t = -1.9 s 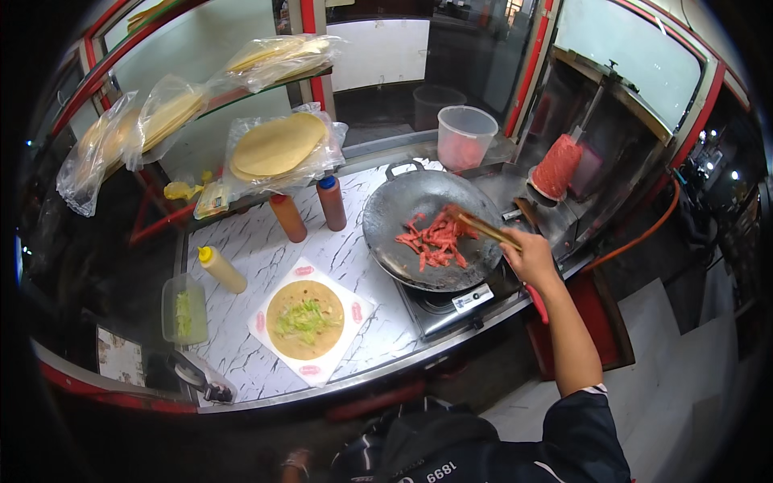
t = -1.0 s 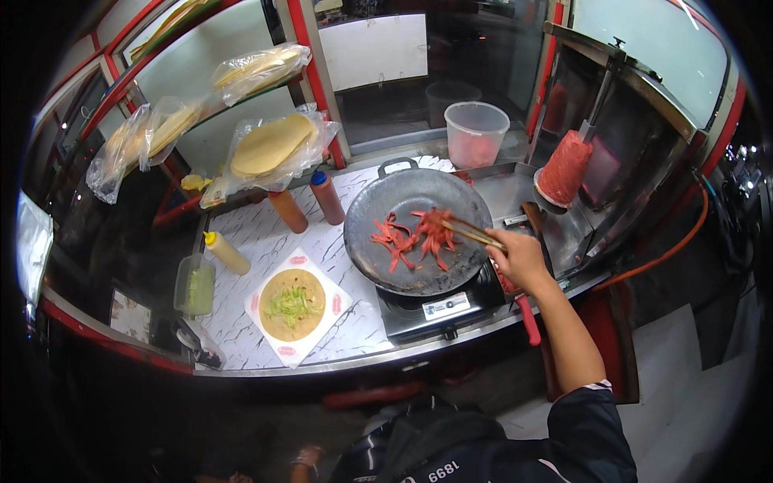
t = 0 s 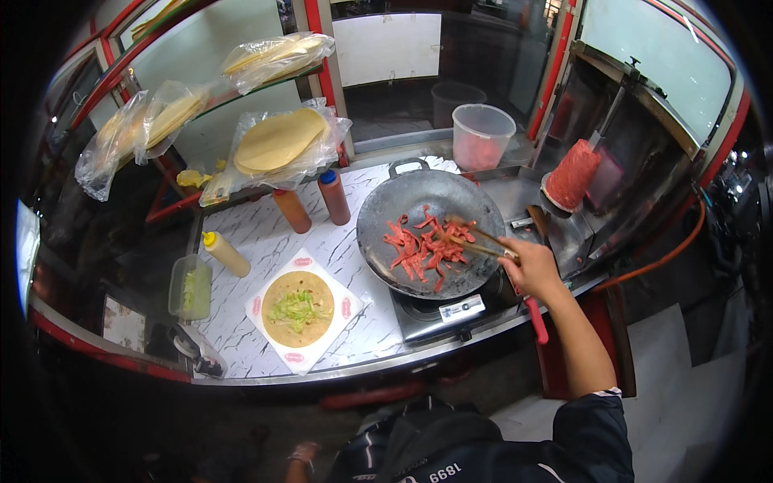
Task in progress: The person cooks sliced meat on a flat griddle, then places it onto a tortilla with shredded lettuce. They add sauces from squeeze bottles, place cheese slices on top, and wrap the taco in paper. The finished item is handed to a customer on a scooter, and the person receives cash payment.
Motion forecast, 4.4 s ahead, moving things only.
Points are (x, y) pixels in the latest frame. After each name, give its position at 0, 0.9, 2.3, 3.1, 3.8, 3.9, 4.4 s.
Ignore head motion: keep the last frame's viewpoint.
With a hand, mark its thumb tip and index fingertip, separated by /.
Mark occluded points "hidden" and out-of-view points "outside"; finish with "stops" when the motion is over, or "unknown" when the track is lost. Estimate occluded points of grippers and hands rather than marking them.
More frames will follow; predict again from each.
gold metal tongs: (478, 240) (493, 243) (489, 265) (520, 259) (534, 263) stops
pile of red meat slices: (428, 246) (439, 231) (442, 231) (437, 234) stops
left hand: (317, 445)/(318, 445) (294, 422)/(298, 417) (308, 432)/(307, 428) (341, 468)/(338, 468) (339, 441)/(338, 442) (338, 438)/(338, 439) (319, 422)/(321, 423)
right hand: (499, 262)/(501, 240) (506, 264)/(511, 246) (507, 290)/(512, 270) (532, 279)/(540, 261) (452, 471)/(428, 469) (453, 452)/(433, 452) outside

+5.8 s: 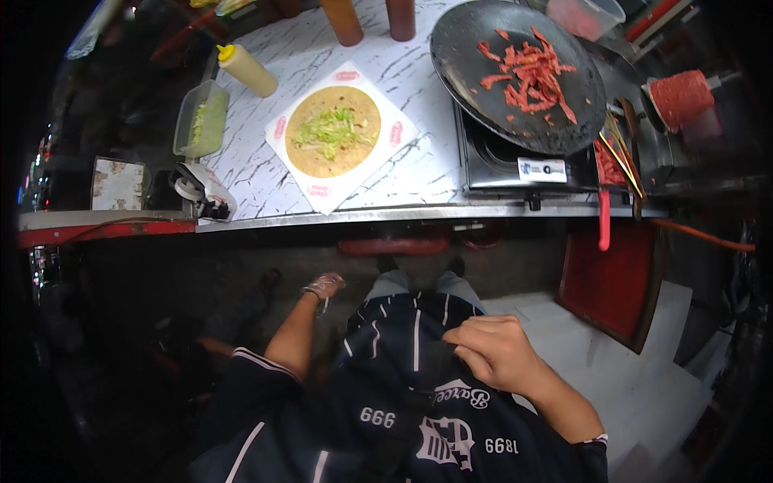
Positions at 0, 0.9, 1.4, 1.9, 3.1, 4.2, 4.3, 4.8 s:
left hand: (344, 284)/(341, 283) (320, 284)/(316, 286) (307, 281)/(306, 280) (309, 260)/(309, 261) (335, 257)/(335, 256) (335, 289)/(334, 290) (340, 287)/(338, 288) (351, 276)/(348, 277)
right hand: (449, 354)/(447, 341) (494, 386)/(491, 377) (523, 395)/(512, 408) (443, 407)/(444, 366) (166, 470)/(162, 446) (481, 399)/(464, 374) (463, 417)/(443, 384) (348, 405)/(326, 385)

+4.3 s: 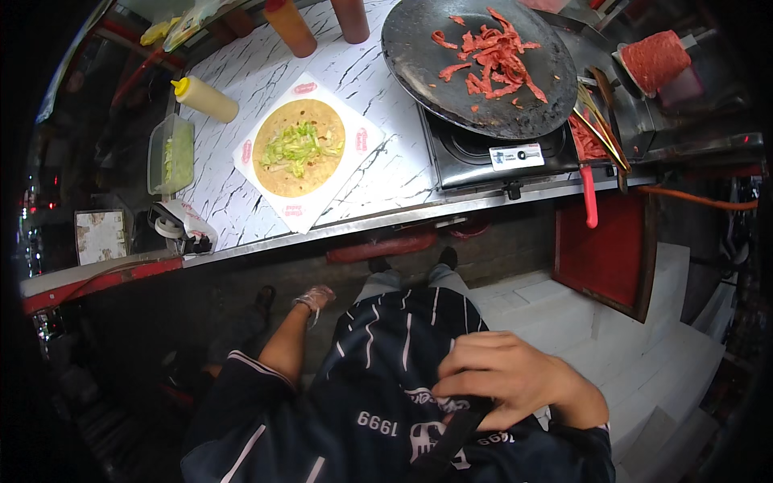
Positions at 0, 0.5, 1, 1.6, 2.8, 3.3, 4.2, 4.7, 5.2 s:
left hand: (332, 297)/(331, 298) (342, 285)/(339, 286) (336, 292)/(333, 291) (337, 292)/(335, 293) (336, 282)/(335, 281) (329, 287)/(326, 286) (314, 298)/(310, 298) (314, 304)/(311, 305) (307, 291)/(305, 290)
right hand: (464, 425)/(438, 397) (344, 430)/(319, 415) (368, 397)/(354, 393) (356, 464)/(307, 474) (384, 478)/(338, 479) (458, 422)/(440, 415) (528, 390)/(526, 387) (533, 386)/(523, 388) (441, 400)/(430, 372)

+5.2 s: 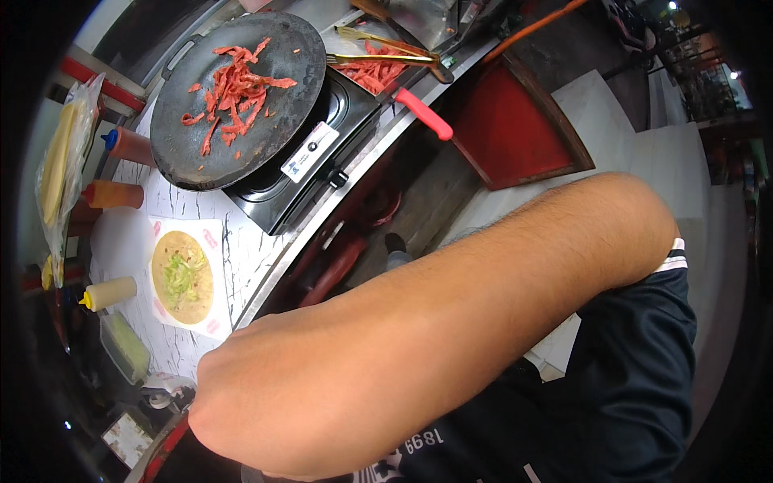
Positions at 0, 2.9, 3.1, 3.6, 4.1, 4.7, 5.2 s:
gold metal tongs: (380, 51) (380, 51) (380, 51) (380, 51) (379, 27) (266, 68) (265, 44)
left hand: (301, 363)/(300, 363) (291, 360)/(290, 361) (300, 359)/(300, 360) (312, 352)/(314, 348) (339, 358)/(341, 358) (356, 360)/(355, 358) (320, 368)/(320, 363)
right hand: (311, 437)/(299, 416) (511, 413)/(487, 403) (541, 410)/(522, 406) (448, 152)/(452, 132) (406, 47)/(415, 30) (300, 50)/(297, 37) (302, 57)/(307, 30)

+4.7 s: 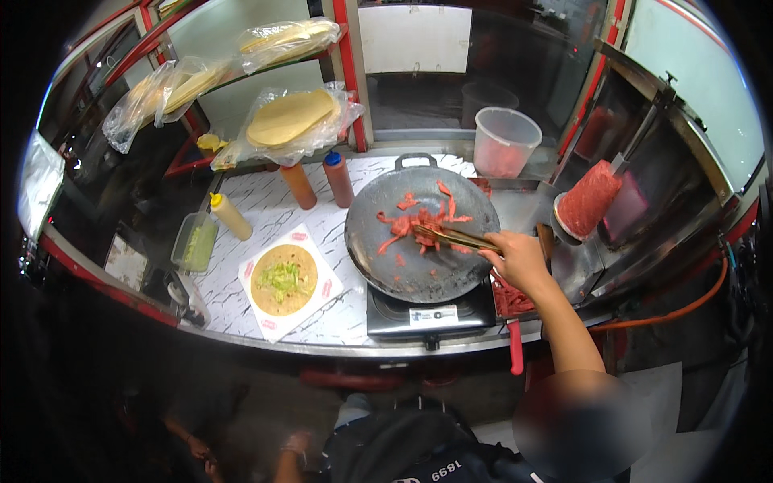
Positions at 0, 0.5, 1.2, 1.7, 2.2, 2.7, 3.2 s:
gold metal tongs: (459, 238) (480, 228) (484, 241) (460, 257) (520, 284) (555, 321) (478, 256)
pile of red meat slices: (423, 226) (425, 228) (426, 228) (419, 225) (442, 229) (442, 229) (426, 226)
left hand: (311, 437)/(311, 435) (282, 413)/(285, 411) (276, 390)/(278, 388) (293, 337)/(296, 335) (315, 293)/(311, 294) (381, 399)/(382, 392) (298, 438)/(295, 433)
right hand: (486, 246)/(491, 234) (483, 256)/(499, 239) (493, 261)/(508, 249) (475, 275)/(485, 261) (533, 324)/(552, 295) (557, 362)/(580, 334) (502, 283)/(507, 266)

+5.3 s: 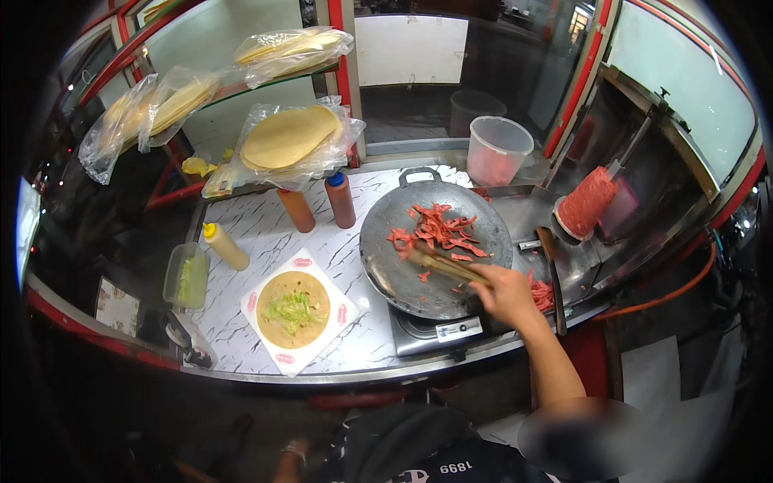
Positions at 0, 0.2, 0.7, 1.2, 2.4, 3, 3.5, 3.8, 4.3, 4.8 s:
gold metal tongs: (449, 266) (506, 256) (482, 225) (451, 231) (483, 250) (518, 282) (487, 242) (501, 234) (459, 242) (507, 308)
pile of red meat slices: (437, 231) (436, 227) (432, 230) (433, 237) (435, 244) (453, 246) (445, 235) (445, 238) (434, 244) (450, 247)
left hand: (309, 439)/(309, 436) (320, 447)/(319, 445) (345, 444)/(347, 442) (348, 462)/(346, 461) (291, 409)/(292, 409) (289, 425)/(289, 424) (319, 422)/(320, 420) (320, 438)/(320, 435) (298, 416)/(300, 412) (277, 409)/(279, 405)
right hand: (474, 285)/(475, 266) (523, 278)/(526, 261) (508, 238)/(504, 221) (481, 236)/(477, 222) (502, 281)/(507, 262) (529, 301)/(533, 280) (505, 260)/(507, 242) (514, 253)/(517, 235) (472, 263)/(475, 244) (495, 352)/(521, 330)

